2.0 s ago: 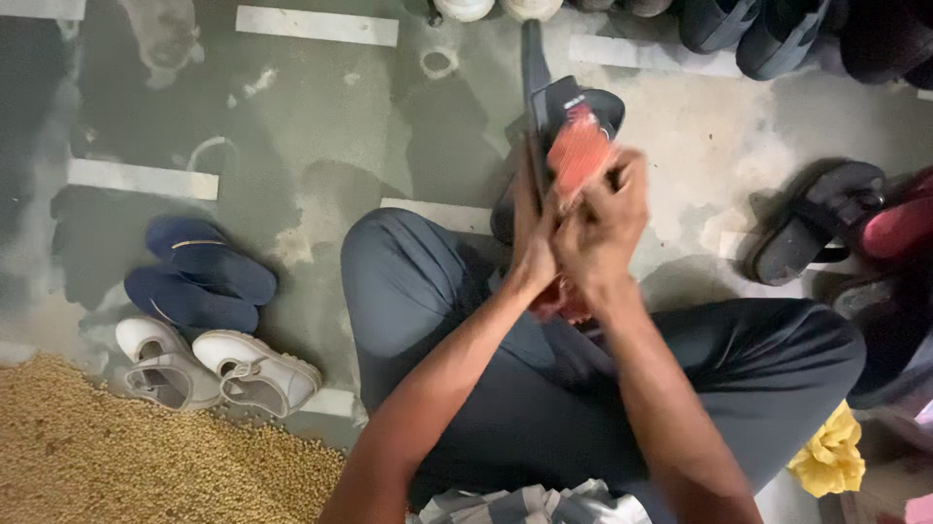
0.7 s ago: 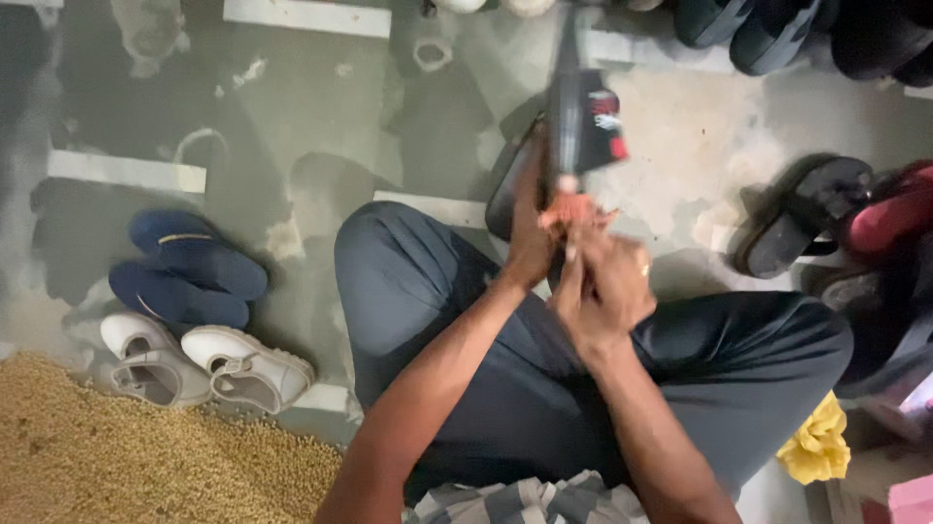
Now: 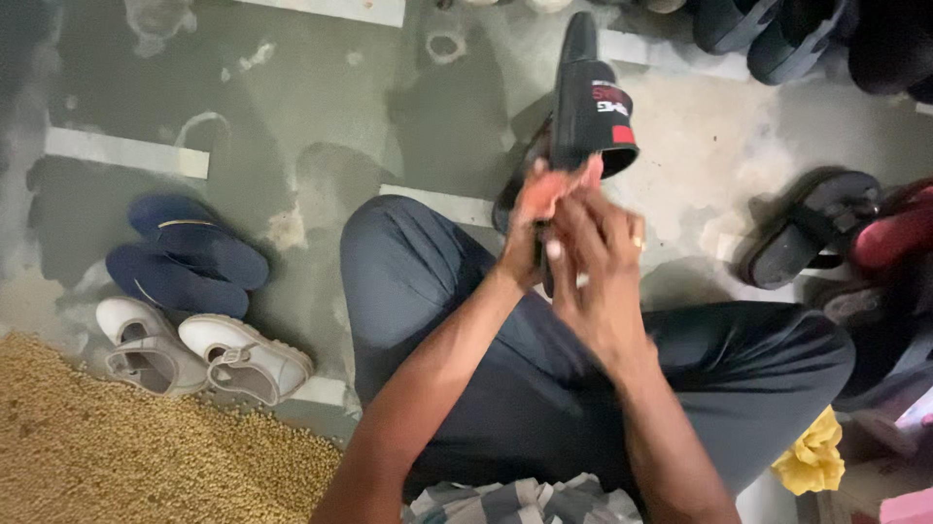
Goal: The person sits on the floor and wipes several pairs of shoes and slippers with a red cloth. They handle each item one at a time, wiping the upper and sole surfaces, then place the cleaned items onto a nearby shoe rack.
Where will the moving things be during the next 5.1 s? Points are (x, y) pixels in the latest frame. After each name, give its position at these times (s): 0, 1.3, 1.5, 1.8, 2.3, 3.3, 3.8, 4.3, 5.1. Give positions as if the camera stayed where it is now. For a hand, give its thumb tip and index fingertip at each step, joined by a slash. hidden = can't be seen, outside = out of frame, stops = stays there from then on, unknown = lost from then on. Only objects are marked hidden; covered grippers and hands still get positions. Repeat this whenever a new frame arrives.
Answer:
red cloth: (558, 189) (586, 158) (589, 113) (545, 255) (575, 113) (670, 207) (663, 218) (746, 53) (622, 237)
black slide sandal with red logo: (580, 146) (601, 228) (589, 221) (556, 179) (579, 227) (600, 219) (584, 164) (602, 213) (534, 188)
left hand: (538, 183)/(576, 170) (566, 205)/(596, 210) (563, 199)/(601, 223) (537, 193)/(587, 201) (555, 202)/(596, 234) (605, 234)/(607, 196) (586, 191)/(572, 161) (586, 222)/(603, 208) (529, 195)/(548, 188)
right hand: (554, 244)/(559, 204) (595, 196)/(594, 179) (608, 135)/(609, 117) (566, 269)/(569, 255) (612, 108)/(612, 98) (692, 106)/(701, 87) (651, 241)/(681, 212) (709, 95)/(753, 60) (593, 271)/(637, 232)

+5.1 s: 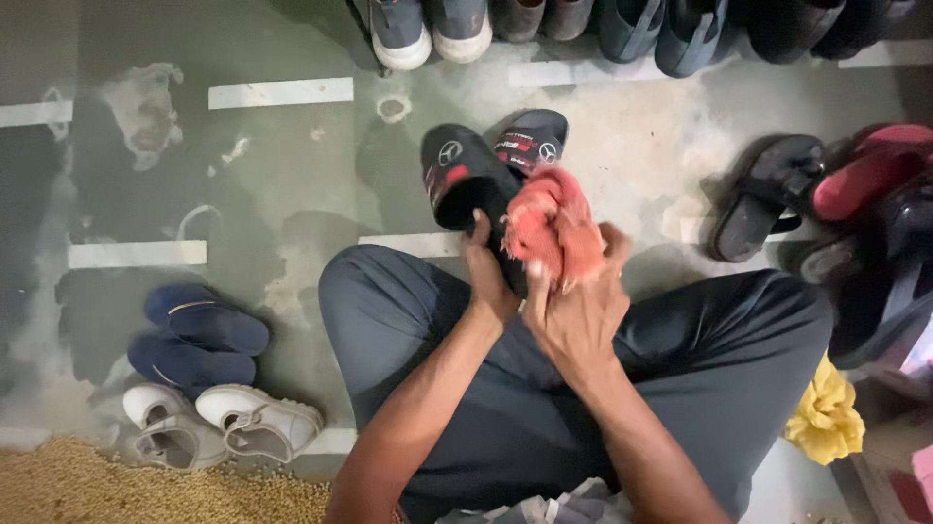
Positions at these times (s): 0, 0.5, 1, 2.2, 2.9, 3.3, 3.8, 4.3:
red cloth: (553, 226) (548, 246) (543, 285) (541, 267) (551, 265) (563, 247) (515, 265) (520, 252)
black slide sandal with red logo: (484, 204) (504, 191) (499, 184) (520, 171) (549, 179) (533, 183) (474, 168) (494, 172)
left hand: (479, 210)/(499, 202) (486, 213)/(475, 202) (484, 203)/(477, 189) (498, 195)/(498, 180) (492, 192)/(556, 197) (481, 201)/(542, 194) (440, 194)/(498, 173) (458, 205)/(518, 195)
right hand: (535, 261)/(565, 218) (529, 280)/(545, 250) (555, 332)/(544, 283) (549, 299)/(569, 264) (556, 272)/(583, 250) (525, 258)/(549, 210) (537, 293)/(537, 249) (537, 287)/(531, 240)

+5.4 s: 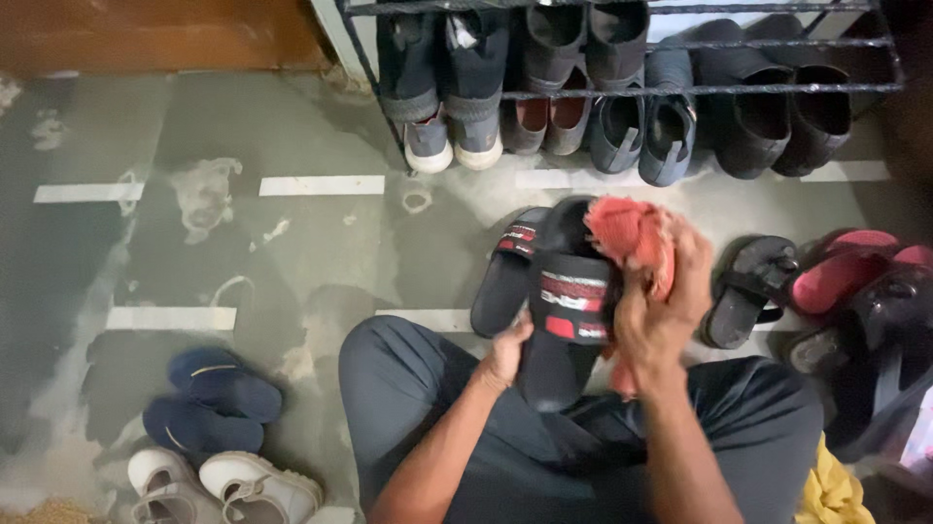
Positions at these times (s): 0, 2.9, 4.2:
red cloth: (634, 240) (628, 315) (557, 345)
black slide sandal with red logo: (509, 272) (509, 272) (556, 294)
left hand: (528, 318)/(552, 303) outside (519, 280)/(572, 302)
right hand: (630, 251)/(658, 218) (631, 328)/(639, 299) (556, 386)/(567, 335)

